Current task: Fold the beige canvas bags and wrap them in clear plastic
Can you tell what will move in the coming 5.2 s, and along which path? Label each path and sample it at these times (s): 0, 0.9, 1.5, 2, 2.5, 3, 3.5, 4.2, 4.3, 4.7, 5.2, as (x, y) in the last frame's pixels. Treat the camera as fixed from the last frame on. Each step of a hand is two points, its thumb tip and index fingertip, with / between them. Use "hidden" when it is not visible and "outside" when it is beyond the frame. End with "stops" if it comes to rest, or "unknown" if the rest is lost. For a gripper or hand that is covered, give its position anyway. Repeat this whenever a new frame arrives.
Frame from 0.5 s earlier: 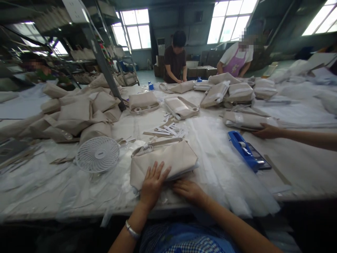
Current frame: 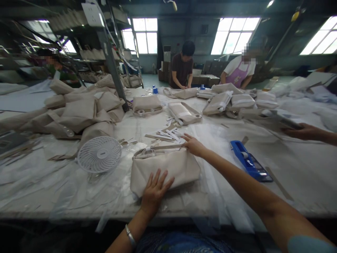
long clear plastic strip: hidden hidden hidden hidden hidden hidden hidden (180, 145) (183, 147) (182, 162) (186, 171)
small clear plastic scrap: hidden hidden hidden hidden (168, 143) (189, 131) hidden hidden hidden hidden hidden
left hand: (162, 185)/(174, 178) (156, 184)/(167, 175) (161, 186)/(172, 179) (161, 185)/(172, 179) (161, 186)/(172, 179) (161, 186)/(172, 179) (161, 186)/(172, 179) (160, 186)/(172, 179) (160, 186)/(172, 179) (162, 185)/(172, 177) (177, 183)/(186, 175)
right hand: (187, 145)/(181, 145) (188, 151)/(187, 148) (174, 150)/(168, 151) (172, 152)/(167, 152) (173, 136)/(171, 135) (194, 129)/(190, 127) (180, 151)/(173, 151) (184, 150)/(182, 149) (187, 156)/(186, 155) (191, 179)/(184, 178) (199, 193)/(192, 191)

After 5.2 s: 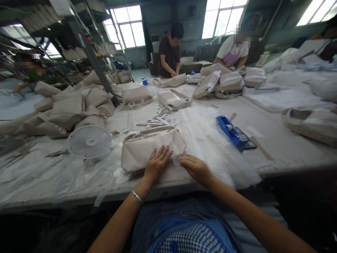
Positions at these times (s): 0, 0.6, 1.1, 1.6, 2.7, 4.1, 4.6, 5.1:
beige canvas bag with strap: (153, 149) (153, 149) (153, 149) (153, 149) (153, 152) (154, 154) stops
long clear plastic strip: (172, 146) (173, 147) (170, 147) (171, 151) (171, 149) (180, 156) stops
left hand: (165, 159)/(173, 150) (167, 161)/(172, 151) (165, 162)/(169, 152) (166, 162)/(170, 153) (166, 161)/(171, 153) (143, 135)/(145, 132) (143, 135)/(138, 140) (138, 135)/(136, 137)
right hand: (183, 163)/(178, 162) (186, 164)/(187, 159) (184, 167)/(186, 169) (172, 200)/(167, 194) (171, 132)/(171, 131) (153, 138)/(151, 140) (156, 133)/(153, 135) (158, 130)/(154, 129)

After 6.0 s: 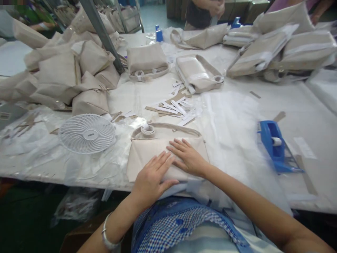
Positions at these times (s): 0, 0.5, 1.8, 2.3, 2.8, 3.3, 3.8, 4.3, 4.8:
long clear plastic strip: (194, 161) (194, 158) (187, 157) (189, 158) (183, 154) (185, 152) (184, 147) (185, 151) (187, 155)
left hand: (173, 176)/(173, 156) (178, 192)/(180, 173) (177, 178)/(192, 169) (178, 176)/(190, 168) (176, 174)/(187, 165) (180, 178)/(189, 172) (181, 177)/(189, 171) (179, 174)/(188, 168) (180, 175)/(191, 172)
right hand: (172, 161)/(167, 148) (193, 197)/(186, 177) (201, 193)/(191, 191) (200, 206)/(190, 200) (205, 218)/(196, 212) (194, 193)/(192, 184) (190, 174)/(186, 164) (199, 181)/(190, 178) (206, 188)/(197, 186)

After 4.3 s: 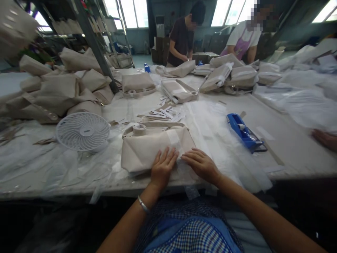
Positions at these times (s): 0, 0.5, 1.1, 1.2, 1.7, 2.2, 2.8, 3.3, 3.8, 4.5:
left hand: (171, 161)/(179, 153) (172, 162)/(181, 155) (179, 163)/(181, 155) (179, 161)/(182, 156) (177, 160)/(181, 156) (176, 163)/(180, 159) (172, 166)/(177, 161) (170, 162)/(177, 152) stops
right hand: (189, 161)/(181, 158) (195, 163)/(187, 160) (182, 157)/(181, 156) (185, 160)/(181, 157) (195, 187)/(185, 184) (196, 191)/(185, 188) (179, 146)/(176, 146) (180, 139)/(180, 132) (252, 131)/(251, 136) (271, 146)/(267, 147)

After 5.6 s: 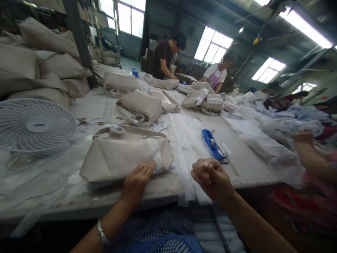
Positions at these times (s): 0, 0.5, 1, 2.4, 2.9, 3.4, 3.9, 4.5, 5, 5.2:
beige canvas bag with strap: (126, 155) (126, 155) (126, 155) (126, 155) (137, 153) (137, 148) (149, 155) stops
long clear plastic strip: (155, 153) (156, 153) (155, 153) (156, 152) (168, 150) stops
piece of clear tape: (205, 164) hidden hidden (155, 160) hidden hidden hidden hidden hidden hidden
left hand: (147, 172)/(156, 162) (147, 172)/(156, 162) (147, 173)/(155, 162) (150, 172)/(155, 162) (103, 180)/(117, 166) (116, 178)/(123, 166) (126, 181)/(140, 171) stops

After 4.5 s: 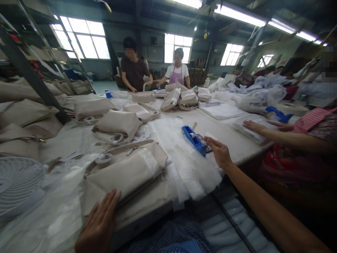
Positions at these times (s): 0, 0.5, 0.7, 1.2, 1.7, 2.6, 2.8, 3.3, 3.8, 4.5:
beige canvas bag with strap: (124, 176) (123, 175) (122, 175) (119, 180) (105, 183) (112, 183) (114, 182) (118, 178) stops
left hand: (110, 208)/(118, 194) (110, 208)/(117, 193) (111, 208)/(117, 193) (112, 207)/(115, 194) (108, 212)/(113, 200) (110, 209)/(109, 198) (110, 210)/(108, 198) (110, 214)/(111, 200) (109, 212)/(111, 202) (108, 209)/(109, 196)
right hand: (207, 140)/(206, 137) (209, 143)/(209, 144) (208, 151)/(208, 153) (219, 154)/(214, 153) (146, 187)/(143, 188) (185, 164)/(185, 165) (200, 149)/(203, 151) (204, 144)/(206, 150) (207, 147)/(208, 153) (156, 203)/(152, 197)

